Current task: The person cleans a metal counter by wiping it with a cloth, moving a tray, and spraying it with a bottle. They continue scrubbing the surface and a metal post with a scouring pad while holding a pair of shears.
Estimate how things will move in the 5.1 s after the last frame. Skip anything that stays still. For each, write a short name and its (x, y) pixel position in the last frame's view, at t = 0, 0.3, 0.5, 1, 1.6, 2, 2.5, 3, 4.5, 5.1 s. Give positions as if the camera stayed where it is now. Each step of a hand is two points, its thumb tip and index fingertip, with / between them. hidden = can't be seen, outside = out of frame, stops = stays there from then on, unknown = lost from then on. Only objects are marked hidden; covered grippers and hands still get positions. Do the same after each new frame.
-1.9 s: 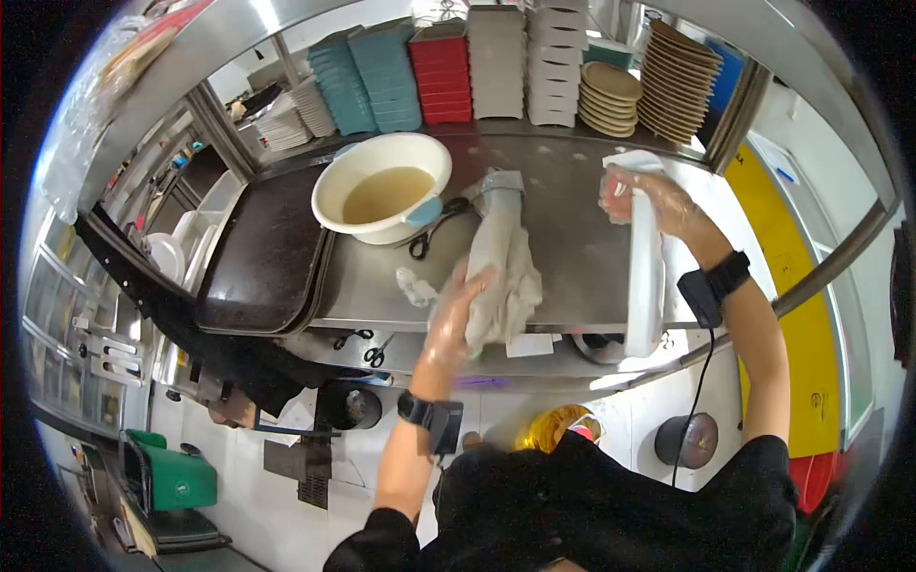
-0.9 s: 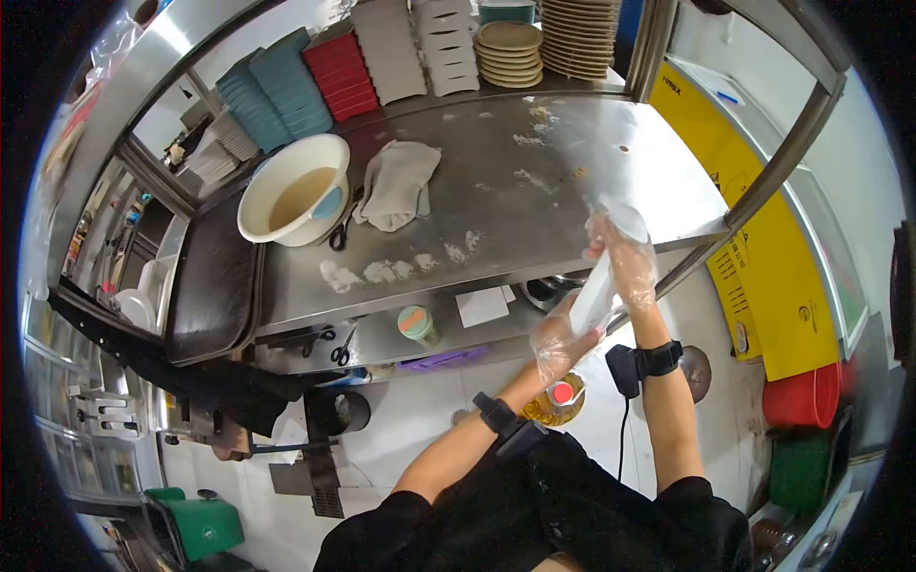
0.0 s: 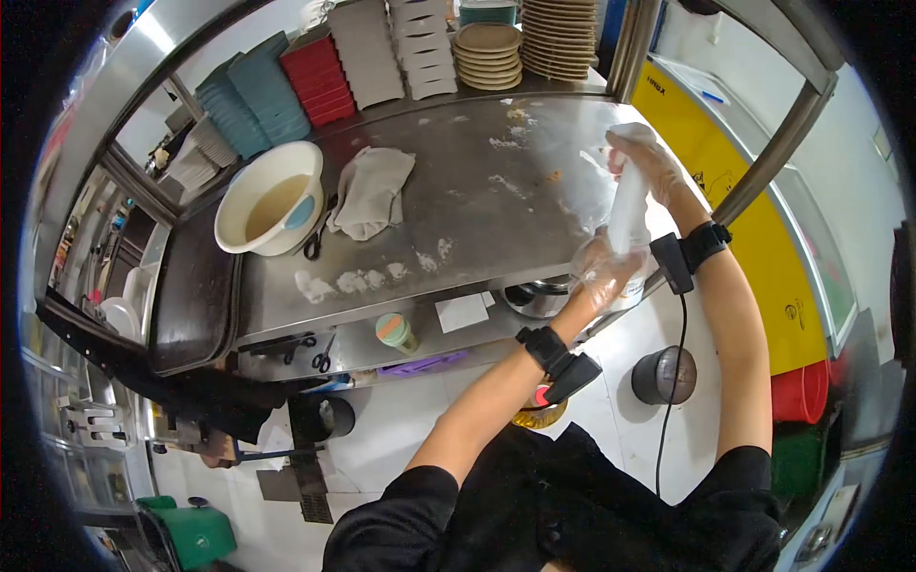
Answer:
white spray bottle: (627, 214) (599, 222) (595, 224) (545, 229) (574, 320) (574, 335) (570, 336) (656, 298) (702, 283) (700, 261)
left hand: (639, 255)/(624, 238) (623, 270)/(595, 244) (615, 269)/(588, 245) (569, 286)/(540, 263) (580, 369)/(553, 330) (578, 381)/(559, 348) (575, 375)/(559, 342) (640, 339)/(631, 301) (642, 249)/(643, 228) (596, 212)/(598, 197)
right hand: (609, 137)/(614, 153) (561, 154)/(575, 178) (556, 144)/(572, 174) (503, 161)/(507, 178) (571, 269)/(567, 258) (569, 291)/(567, 279) (571, 288)/(566, 278) (679, 245)/(671, 247) (710, 230)/(709, 229) (710, 196)/(705, 200)

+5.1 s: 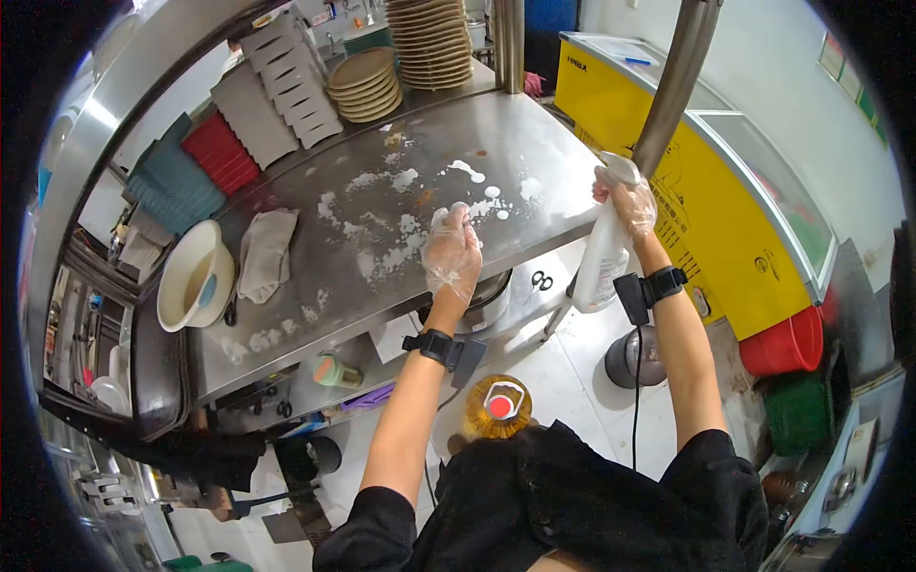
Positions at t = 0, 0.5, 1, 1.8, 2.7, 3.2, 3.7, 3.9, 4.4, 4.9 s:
white spray bottle: (605, 246) (583, 226) (579, 265) (350, 247) (279, 217) stops
off-white cloth: (266, 253) (266, 253) (266, 253) (266, 253) (261, 253) (268, 238) (255, 248) (256, 251) (252, 263) (237, 271)
grey mesh scouring cloth: (286, 266) (286, 266) (286, 266) (286, 266) (286, 266) (286, 266) (281, 262) (282, 243) (252, 231) (207, 243)
left hand: (463, 226)/(464, 209) (464, 227)/(466, 213) (457, 237)/(457, 219) (391, 304)/(357, 277) (282, 252)/(270, 227) (258, 259)/(250, 249) (256, 242)/(254, 235) (280, 256)/(272, 246) (239, 242)/(237, 232) (183, 238)/(177, 224)
right hand: (597, 171)/(598, 175) (566, 146)/(571, 153) (547, 195)/(546, 194) (326, 227)/(321, 166) (385, 247)/(382, 221) (386, 251)/(383, 230) (388, 250)/(385, 233) stops

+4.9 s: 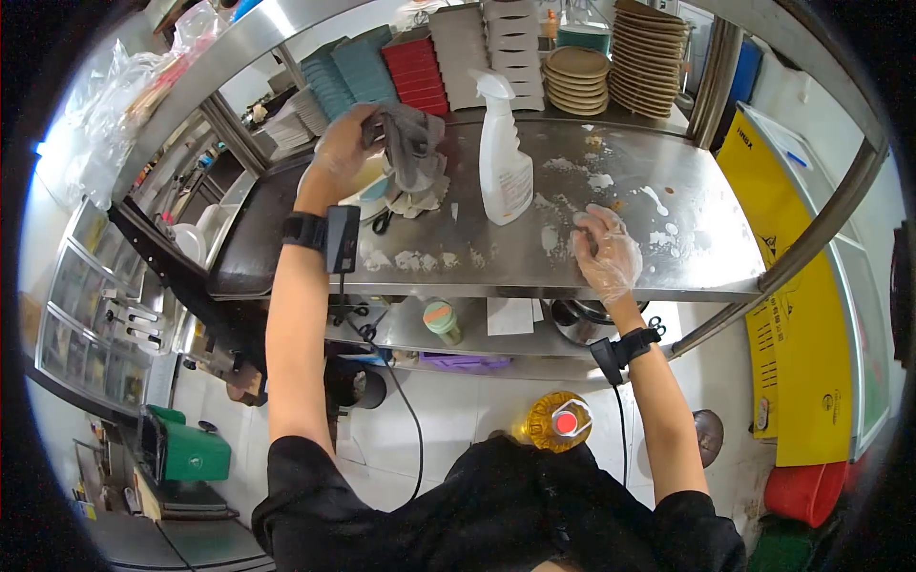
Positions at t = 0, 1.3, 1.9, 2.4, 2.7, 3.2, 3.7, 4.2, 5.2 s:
grey mesh scouring cloth: (411, 144) (633, 209) (671, 203) (646, 218) (641, 220) (642, 217) (648, 249) (669, 237) (727, 243)
left hand: (387, 128)/(383, 113) (562, 201)/(558, 203) (629, 220)/(629, 230) (605, 172)/(588, 180) (606, 157)/(597, 148) (603, 183)/(588, 155) (663, 207)/(647, 201) (606, 235)/(601, 224) (730, 265)/(736, 244)
right hand: (581, 236)/(583, 224) (694, 200)/(688, 163) (708, 193)/(706, 156) (726, 198)/(709, 192) (719, 205)/(709, 194) (693, 231)/(711, 199) (664, 235)/(669, 215) (690, 243)/(694, 231) (775, 359)/(778, 349)

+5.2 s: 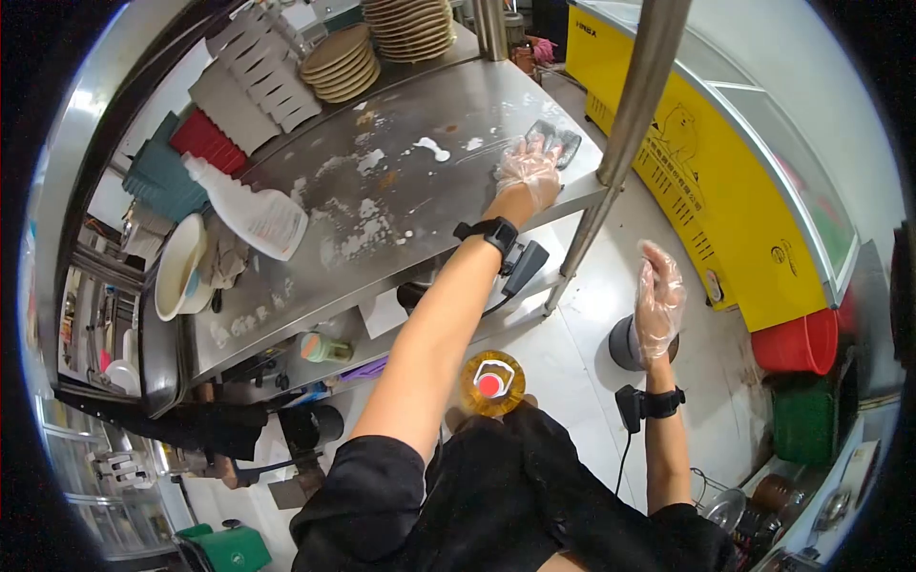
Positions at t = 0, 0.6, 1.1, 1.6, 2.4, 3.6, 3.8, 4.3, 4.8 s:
grey mesh scouring cloth: (548, 147) (573, 150) (573, 173) (566, 180) (575, 192) (523, 224) (524, 233) (532, 263) (603, 175)
left hand: (552, 173)/(555, 144) (585, 164)/(597, 148) (572, 198)/(592, 181) (557, 200)/(581, 183) (560, 217)/(591, 202) (518, 243)/(546, 227) (512, 255)/(544, 238) (524, 252)/(534, 235) (419, 237)/(413, 208)
right hand: (647, 263)/(647, 250) (645, 275)/(644, 263) (640, 278)/(639, 265) (644, 272)/(641, 260) (637, 274)/(637, 261) (631, 294)/(631, 278) (616, 284)/(615, 269) (564, 251)/(545, 245) (609, 192)/(611, 176)

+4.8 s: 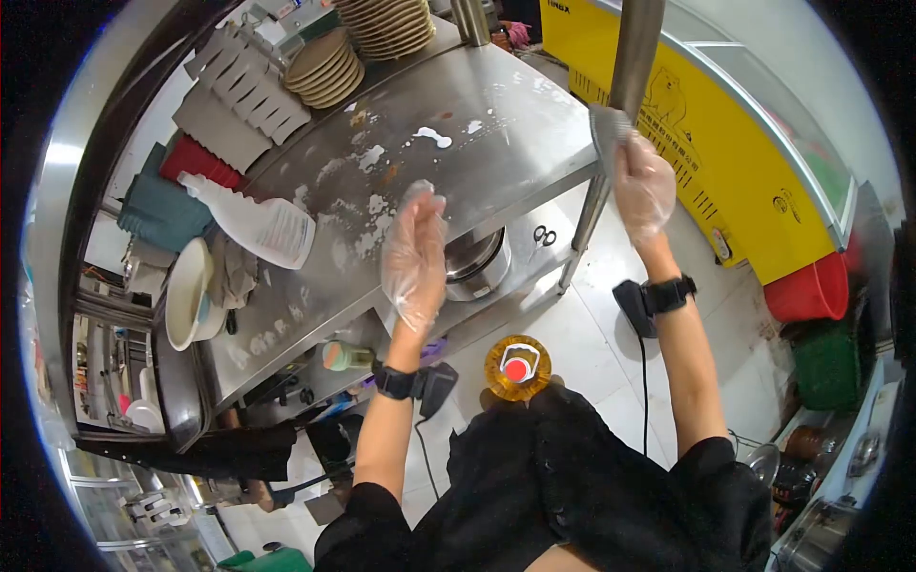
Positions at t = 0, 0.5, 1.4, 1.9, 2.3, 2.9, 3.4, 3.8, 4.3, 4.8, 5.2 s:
grey mesh scouring cloth: (610, 140) (561, 169) (507, 193) (549, 176) (431, 237) (394, 255) (440, 229) (351, 283) (419, 184) (476, 200) (500, 209)
left hand: (438, 221)/(428, 194) (390, 222)/(391, 207) (392, 224)/(393, 209) (388, 265)/(391, 253) (458, 282)/(473, 269) (410, 294)/(424, 278) (460, 270)/(468, 255) (370, 322)/(380, 306) (385, 224)/(386, 209) (441, 214)/(426, 184) (492, 178)/(494, 164)
right hand: (618, 156)/(617, 140) (564, 182)/(562, 171) (515, 208)/(512, 198) (548, 188)/(548, 182) (433, 254)/(432, 245) (405, 276)/(402, 267) (446, 249)/(444, 238) (364, 302)/(362, 292) (435, 165)/(423, 157) (495, 217)/(501, 187) (487, 233)/(497, 207)

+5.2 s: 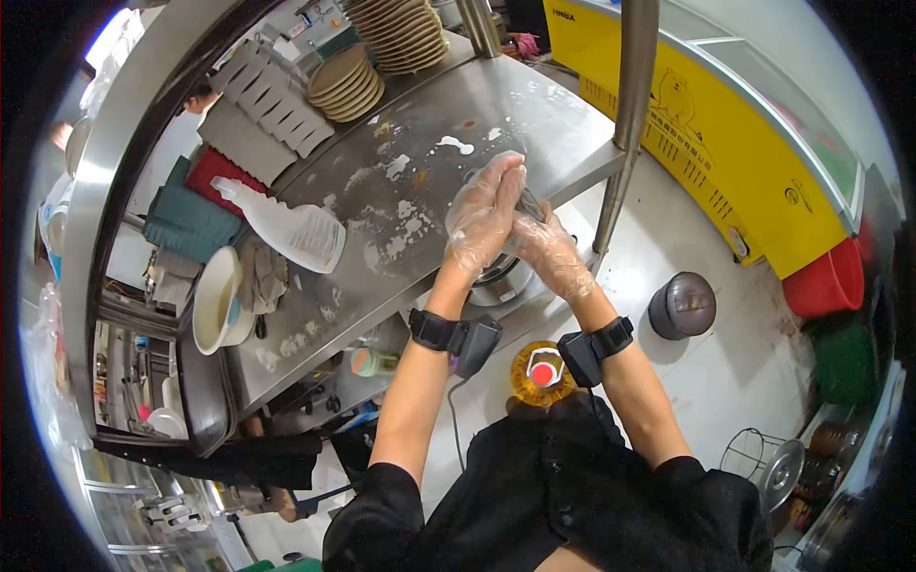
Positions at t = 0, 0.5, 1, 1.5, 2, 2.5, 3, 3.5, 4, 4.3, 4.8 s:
grey mesh scouring cloth: (524, 207) (584, 209) (593, 180) (589, 161) (490, 200) (515, 204) (566, 182) (495, 220) (554, 186) (489, 223) (564, 181)
left hand: (516, 177)/(516, 165) (489, 185)/(491, 177) (500, 196)/(500, 184) (496, 192)/(501, 182) (476, 200)/(474, 180) (513, 228)/(519, 195) (552, 201)/(570, 171) (489, 244)/(499, 205) (548, 206)/(556, 173) (482, 246)/(488, 210) (549, 204)/(570, 170)
right hand: (513, 231)/(520, 208) (569, 215)/(590, 214) (571, 187)/(590, 186) (573, 172)/(587, 163) (484, 193)/(500, 197) (587, 169)/(587, 164) (632, 203)/(627, 198) (582, 189)/(572, 149) (587, 199)/(573, 147) (586, 198)/(572, 148) (594, 197)/(577, 147)

